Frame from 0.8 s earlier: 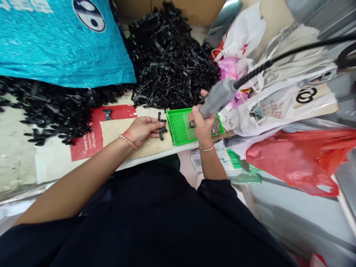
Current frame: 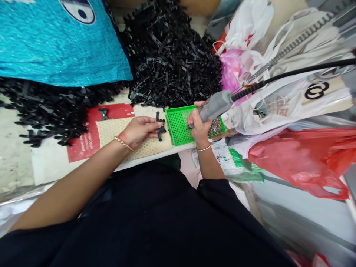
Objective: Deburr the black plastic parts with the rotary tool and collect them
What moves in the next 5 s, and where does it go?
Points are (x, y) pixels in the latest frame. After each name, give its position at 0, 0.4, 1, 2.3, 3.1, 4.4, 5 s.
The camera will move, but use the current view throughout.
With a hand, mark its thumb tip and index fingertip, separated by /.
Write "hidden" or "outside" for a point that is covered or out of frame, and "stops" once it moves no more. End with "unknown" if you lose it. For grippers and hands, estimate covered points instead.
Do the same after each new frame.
grey corded rotary tool: (211, 109) (211, 109) (210, 110) (211, 91) (189, 84) (185, 87) (201, 87)
right hand: (193, 109)/(193, 103) (192, 110)/(191, 102) (191, 110)/(192, 100) (190, 86)/(187, 82) (173, 82)/(169, 81) (162, 85)/(162, 86) (176, 88)/(177, 84)

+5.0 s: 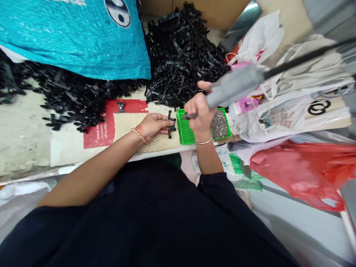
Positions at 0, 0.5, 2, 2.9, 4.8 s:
grey corded rotary tool: (224, 92) (224, 113) (222, 113) (211, 100) (192, 101)
right hand: (197, 91)/(196, 87) (209, 111)/(209, 108) (208, 112)/(208, 108) (194, 97)/(185, 94) (169, 112)/(167, 104)

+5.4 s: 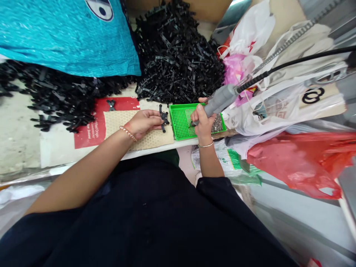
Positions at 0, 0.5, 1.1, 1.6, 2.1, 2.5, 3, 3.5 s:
grey corded rotary tool: (216, 103) (213, 105) (212, 105) (202, 84) (196, 83) (196, 83) (194, 85) (182, 82)
right hand: (198, 105)/(198, 102) (197, 107)/(196, 104) (194, 108)/(197, 105) (182, 78)/(178, 79) (176, 80)/(174, 81) (176, 81)/(174, 82) (173, 84)/(174, 84) (161, 90)/(166, 90)

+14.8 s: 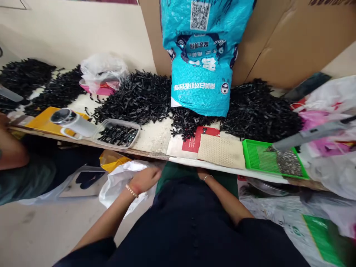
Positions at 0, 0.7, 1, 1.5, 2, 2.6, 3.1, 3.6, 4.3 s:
black curved plastic strip: hidden hidden (156, 118) (183, 137) (202, 139) (215, 142) (214, 142) (203, 138) (194, 137)
black curved plastic strip: hidden hidden hidden hidden (239, 121) (217, 146) (216, 146) (206, 143) (196, 141)
left hand: (158, 171)/(156, 178) (157, 122)/(156, 120) (158, 118)/(159, 118) (187, 134)/(187, 132) (206, 137)/(202, 143) (218, 141)/(211, 147) (216, 142)/(210, 146) (205, 138)/(201, 144) (195, 136)/(195, 142)
right hand: (189, 165)/(189, 161) (227, 138)/(223, 134) (226, 125)/(220, 123) (230, 122)/(228, 122) (236, 122)/(236, 117) (218, 148)/(219, 148) (215, 148)/(213, 149) (209, 128)/(209, 126) (197, 126)/(203, 125)

